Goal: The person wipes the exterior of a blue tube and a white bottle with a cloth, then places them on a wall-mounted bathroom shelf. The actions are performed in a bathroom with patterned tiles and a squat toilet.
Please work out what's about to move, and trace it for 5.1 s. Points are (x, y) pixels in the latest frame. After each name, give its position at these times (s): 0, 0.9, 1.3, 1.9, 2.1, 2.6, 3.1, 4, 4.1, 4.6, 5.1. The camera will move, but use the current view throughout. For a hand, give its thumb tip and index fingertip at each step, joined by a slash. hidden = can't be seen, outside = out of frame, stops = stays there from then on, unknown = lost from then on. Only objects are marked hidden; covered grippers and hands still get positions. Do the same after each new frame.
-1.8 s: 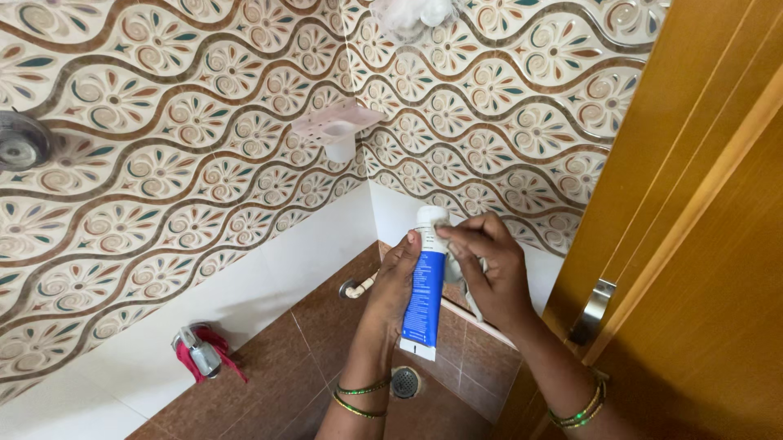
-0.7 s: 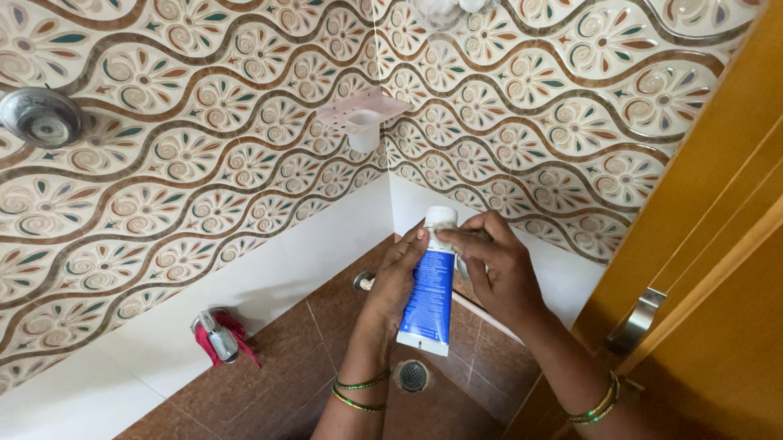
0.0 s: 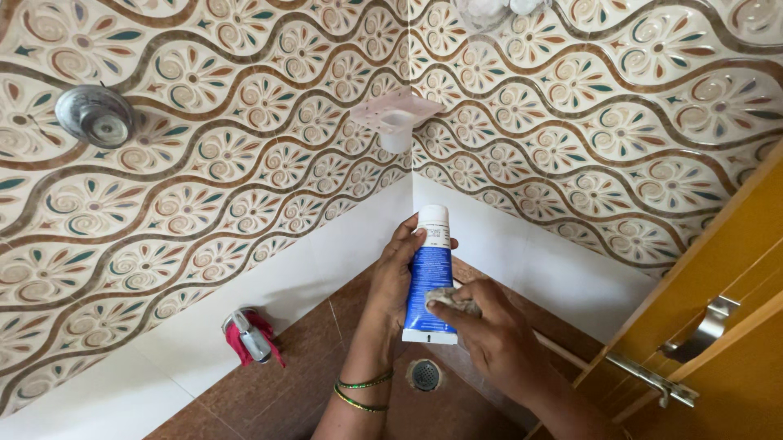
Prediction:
blue and white face wash tube: (431, 274) (404, 281) (394, 274) (391, 286) (392, 283) (385, 266) (401, 289) (405, 280) (406, 281) (407, 274) (391, 265)
off-white cleaning cloth: (450, 301) (420, 255) (388, 318) (401, 273) (414, 247) (378, 325) (421, 247) (449, 271) (451, 273) (463, 283) (460, 292)
left hand: (421, 229)/(433, 214) (386, 247)/(411, 228) (377, 245)/(397, 218) (382, 254)/(395, 216) (382, 251)/(398, 213) (369, 235)/(381, 205) (397, 249)/(409, 212) (444, 286)/(408, 238) (446, 287)/(409, 241) (436, 273)/(414, 247) (422, 267)/(401, 238)
right hand: (459, 323)/(431, 303) (417, 272)/(397, 249) (387, 330)/(363, 318) (404, 287)/(379, 269) (419, 264)/(395, 242) (381, 347)/(354, 332) (409, 251)/(404, 234) (434, 245)/(440, 245) (437, 242)/(445, 245) (466, 229)/(448, 250) (458, 250)/(442, 255)

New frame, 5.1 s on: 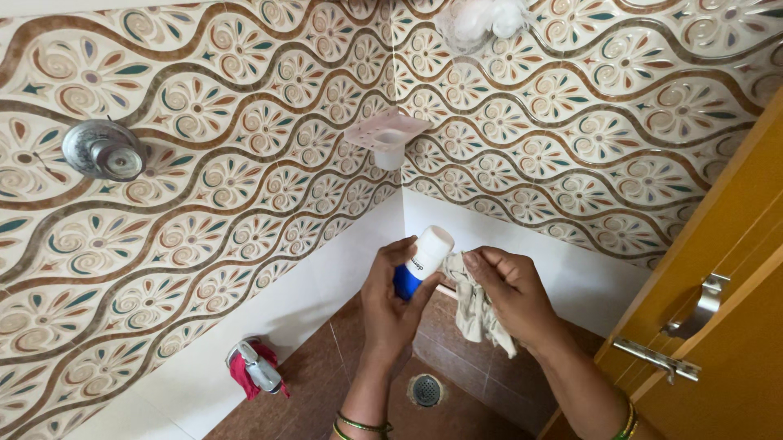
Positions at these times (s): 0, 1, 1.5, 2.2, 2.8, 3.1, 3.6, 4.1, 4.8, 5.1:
blue and white face wash tube: (407, 279) (409, 280) (403, 277) (397, 283) (393, 262) (412, 292) (415, 248) (462, 280) (492, 279) (479, 276)
off-white cleaning cloth: (475, 299) (470, 273) (467, 270) (462, 264) (378, 281) (401, 227) (398, 262) (467, 216) (509, 204) (496, 227)
left hand: (437, 279)/(414, 252) (430, 282)/(419, 258) (423, 280)/(411, 256) (415, 280)/(405, 258) (334, 270)/(382, 238) (359, 276)/(395, 235) (363, 282)/(392, 233) (485, 318)/(441, 237) (492, 271)/(483, 239) (465, 256)/(472, 244)
right hand: (469, 259)/(453, 265) (456, 261)/(433, 245) (449, 262)/(425, 250) (444, 253)/(422, 245) (383, 310)/(361, 280) (395, 243)/(379, 217) (397, 292)/(383, 261) (441, 220)/(443, 213) (487, 188)/(491, 214) (493, 220)/(487, 190)

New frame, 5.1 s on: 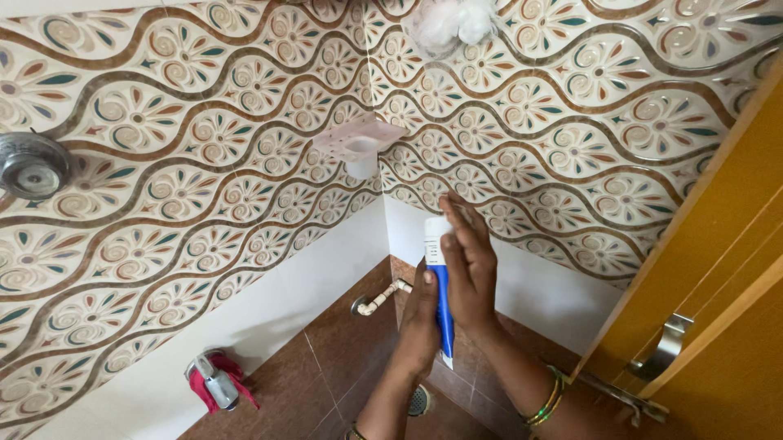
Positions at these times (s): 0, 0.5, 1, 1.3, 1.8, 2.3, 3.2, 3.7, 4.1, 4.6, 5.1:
blue and white face wash tube: (442, 291) (427, 270) (457, 308) (429, 295) (463, 303) (452, 333) (419, 303) (398, 299) (403, 308) (382, 317) (410, 322)
off-white cleaning cloth: (454, 242) (413, 301) (442, 290) (459, 283) (473, 244) (488, 275) (451, 313) (426, 340) (453, 362) (469, 334) (434, 286)
left hand: (425, 271)/(439, 256) (397, 279)/(421, 249) (444, 301)/(462, 276) (415, 294)/(439, 276) (460, 312)/(459, 260) (472, 377)/(448, 286) (393, 292)/(435, 296) (373, 296)/(414, 275) (415, 299)/(417, 279) (402, 294)/(394, 286) (399, 307)/(413, 272)
right hand: (447, 236)/(443, 203) (414, 337)/(391, 300) (465, 242)/(456, 203) (449, 316)/(454, 262) (462, 265)/(458, 225) (457, 298)/(461, 297) (423, 313)/(422, 264) (399, 411)/(402, 333) (453, 311)/(428, 293) (491, 329)/(461, 294) (443, 271)/(435, 278)

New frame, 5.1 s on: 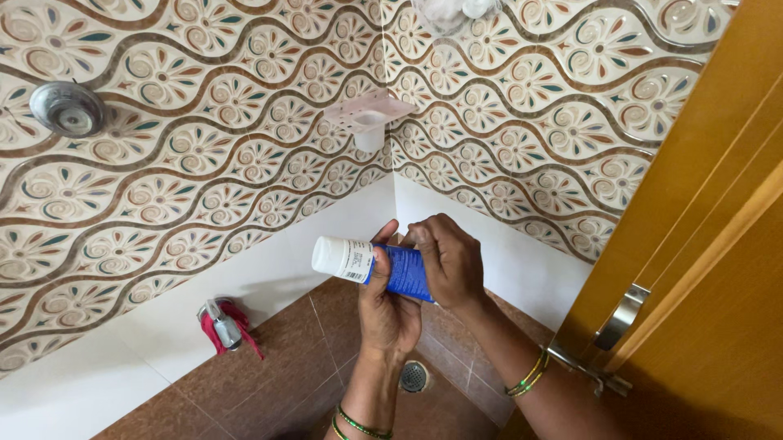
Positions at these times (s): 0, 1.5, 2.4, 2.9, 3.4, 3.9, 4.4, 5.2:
blue and white face wash tube: (385, 269) (343, 197) (316, 47) outside outside outside outside outside
off-white cleaning cloth: (410, 240) (421, 230) (383, 132) (363, 84) outside outside outside outside
left hand: (374, 252)/(393, 228) (349, 208)/(353, 183) (325, 47)/(344, 16) (325, 29)/(330, 16) outside outside outside outside
right hand: (418, 226)/(413, 234) (390, 239)/(401, 178) (370, 106)/(365, 103) (340, 47)/(343, 33) outside outside outside outside

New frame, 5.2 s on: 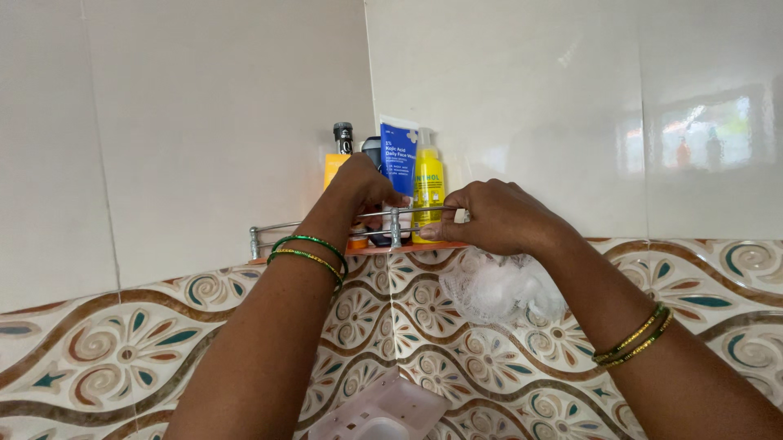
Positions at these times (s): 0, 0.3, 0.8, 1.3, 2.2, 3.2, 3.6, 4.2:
blue and white face wash tube: (399, 174) (399, 181) (396, 185) (390, 186) (391, 191) (374, 205) (374, 205) hidden
off-white cleaning cloth: (462, 215) (462, 216) (465, 216) (466, 217) (468, 222) (521, 292) (475, 390) outside
left hand: (409, 202)/(389, 197) (406, 207)/(388, 204) (400, 209)/(386, 205) (394, 205)/(388, 204) (383, 210)/(375, 196) (364, 252)/(349, 237) outside/(332, 423) unknown
right hand: (427, 237)/(447, 227) (423, 238)/(445, 228) (427, 236)/(445, 227) (424, 236)/(444, 225) (431, 241)/(456, 237) (513, 240)/(517, 223) (488, 370)/(502, 334) outside

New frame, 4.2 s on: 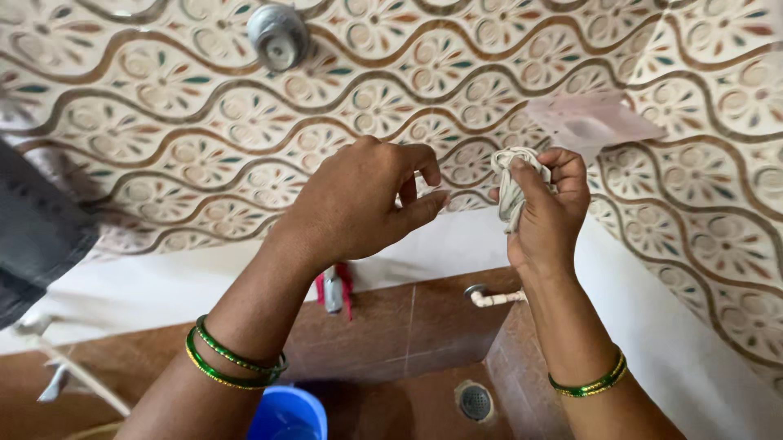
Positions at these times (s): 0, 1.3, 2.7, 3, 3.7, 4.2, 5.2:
off-white cleaning cloth: (516, 183) outside outside outside outside outside (609, 389)
white bottle with black cap: hidden outside outside outside outside outside (554, 386)
left hand: (436, 202)/(430, 187) outside outside outside outside outside (504, 355)/(549, 344)
right hand: (520, 162)/(543, 159) outside outside outside outside outside/(178, 433) (657, 369)/(643, 360)

